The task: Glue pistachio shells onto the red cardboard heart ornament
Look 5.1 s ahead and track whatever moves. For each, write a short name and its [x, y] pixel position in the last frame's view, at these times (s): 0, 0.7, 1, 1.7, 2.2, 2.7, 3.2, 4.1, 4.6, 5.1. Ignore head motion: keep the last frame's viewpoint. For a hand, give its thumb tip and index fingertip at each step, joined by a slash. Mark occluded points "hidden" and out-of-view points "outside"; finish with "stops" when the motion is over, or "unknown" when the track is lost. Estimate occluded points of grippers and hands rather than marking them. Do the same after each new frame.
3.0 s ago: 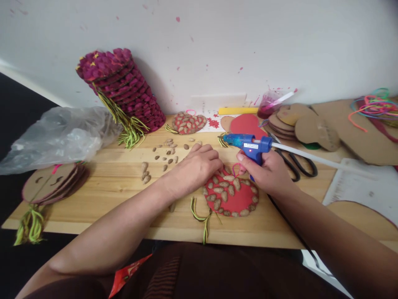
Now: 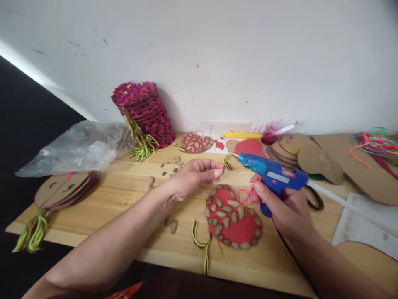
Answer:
blue hot glue gun: [275, 175] [270, 183] [270, 183] [269, 183] [267, 183] [268, 183] [270, 183] [270, 181] [266, 186] [265, 187]
small brown pistachio shell: [223, 169] [220, 166] [220, 165] [221, 166] [221, 167] [220, 166] [221, 166] [219, 164] [217, 160] [216, 159]
left hand: [226, 174]/[222, 174] [221, 168]/[218, 173] [221, 168]/[218, 173] [223, 170]/[219, 174] [222, 170]/[219, 174] [222, 169]/[218, 174] [222, 169]/[219, 174] [220, 166]/[217, 171] [219, 163]/[214, 167] [218, 162]/[214, 167]
right hand: [254, 182]/[253, 186] [252, 189]/[253, 203] [252, 189]/[253, 203] [251, 189]/[255, 203] [249, 191]/[252, 201] [251, 192]/[254, 203] [252, 190]/[253, 201] [250, 191]/[254, 201] [249, 194]/[255, 208] [249, 196]/[255, 208]

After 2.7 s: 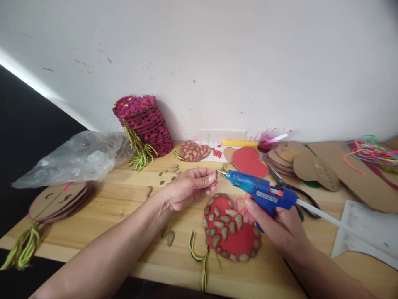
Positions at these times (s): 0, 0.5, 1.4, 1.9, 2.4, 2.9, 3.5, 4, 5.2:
blue hot glue gun: [263, 192] [264, 192] [265, 190] [262, 195] [260, 196] [260, 196] [260, 196] [258, 194] [248, 186]
small brown pistachio shell: [216, 174] [217, 174] [215, 172] [213, 169] [212, 168] [212, 169] [212, 168] [211, 166] hidden
left hand: [218, 178]/[215, 183] [218, 178]/[216, 183] [216, 175]/[213, 180] [215, 172]/[211, 176] [214, 172]/[210, 176] [214, 172]/[211, 176] [214, 172]/[210, 176] [212, 170]/[208, 176] [222, 202]/[222, 203]
right hand: [247, 201]/[250, 213] [248, 199]/[249, 211] [246, 200]/[251, 210] [245, 203]/[251, 218] [245, 205]/[251, 217] [244, 204]/[253, 219] [244, 205]/[253, 218] [243, 204]/[251, 217] [239, 195]/[243, 206]

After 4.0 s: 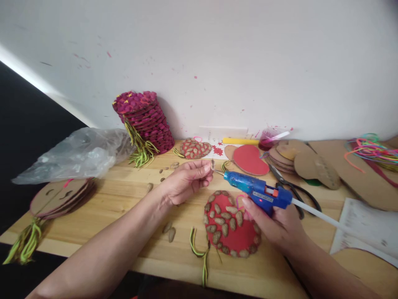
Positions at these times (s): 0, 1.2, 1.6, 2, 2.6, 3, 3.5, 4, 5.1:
blue hot glue gun: [259, 192] [249, 184] [248, 183] [248, 183] [249, 183] [249, 183] [246, 184] [246, 184] [252, 182]
left hand: [214, 167]/[209, 173] [222, 199]/[222, 201] [222, 199]/[222, 202] [222, 200]/[223, 202] [219, 195]/[226, 196] [222, 197]/[227, 201] [222, 199]/[226, 202] [223, 199]/[226, 202] [218, 205]/[226, 203]
right hand: [243, 201]/[252, 214] [239, 193]/[243, 204] [239, 193]/[244, 205] [238, 193]/[243, 206] [238, 193]/[242, 205] [238, 193]/[243, 206] [236, 193]/[242, 206] [237, 194]/[242, 205] [241, 191]/[245, 204]

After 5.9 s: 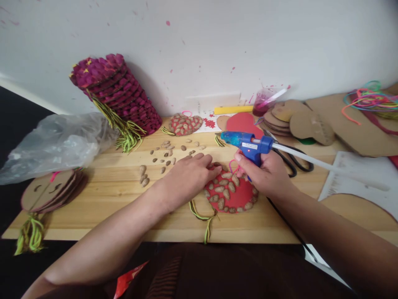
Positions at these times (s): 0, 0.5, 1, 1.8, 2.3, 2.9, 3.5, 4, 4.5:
blue hot glue gun: [249, 145] [253, 143] [249, 145] [248, 145] [260, 143] [262, 153] stops
pale pistachio shell: hidden hidden hidden hidden [220, 157] [208, 140] stops
left hand: [215, 176]/[215, 173] [213, 168]/[219, 166] [217, 173]/[218, 173] [217, 173]/[217, 172] [218, 157]/[218, 158] [208, 140]/[207, 146] stops
right hand: [236, 155]/[240, 166] [238, 153]/[240, 159] [236, 156]/[239, 164] [235, 156]/[238, 162] [242, 154]/[244, 160] [243, 166]/[243, 175] stops

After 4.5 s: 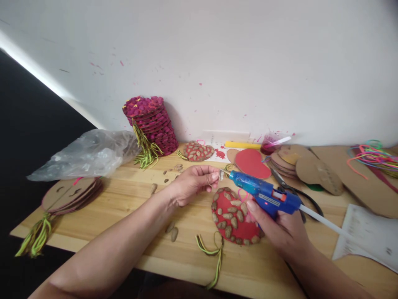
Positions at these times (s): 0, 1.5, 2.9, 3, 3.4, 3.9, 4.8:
pale pistachio shell: [221, 174] [221, 174] [219, 170] [218, 170] stops
left hand: [223, 176]/[220, 179] [221, 175]/[218, 178] [220, 171]/[216, 174] stops

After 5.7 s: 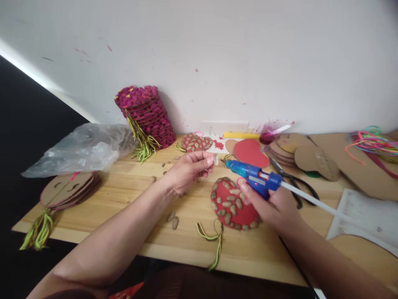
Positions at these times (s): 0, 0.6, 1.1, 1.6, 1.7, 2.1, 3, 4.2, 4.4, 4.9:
blue hot glue gun: [255, 177] [250, 173] [249, 173] [248, 174] [248, 174] [248, 173] [247, 174] [246, 173] [247, 174] [249, 172]
left hand: [217, 160]/[213, 164] [221, 188]/[221, 191] [222, 190]/[222, 191] [221, 190]/[221, 191] [221, 190]/[220, 191] [221, 191]/[220, 191] [217, 182]/[223, 182] [221, 189]/[224, 195] [220, 187]/[224, 191] [224, 194]/[233, 191]
right hand: [243, 187]/[245, 193] [238, 182]/[238, 184] [239, 183]/[239, 186] [239, 183]/[238, 186] [239, 184]/[238, 184] [239, 183]/[237, 184] [238, 183]/[241, 191] [238, 183]/[241, 193] [237, 183]/[241, 193] [240, 180]/[238, 182]

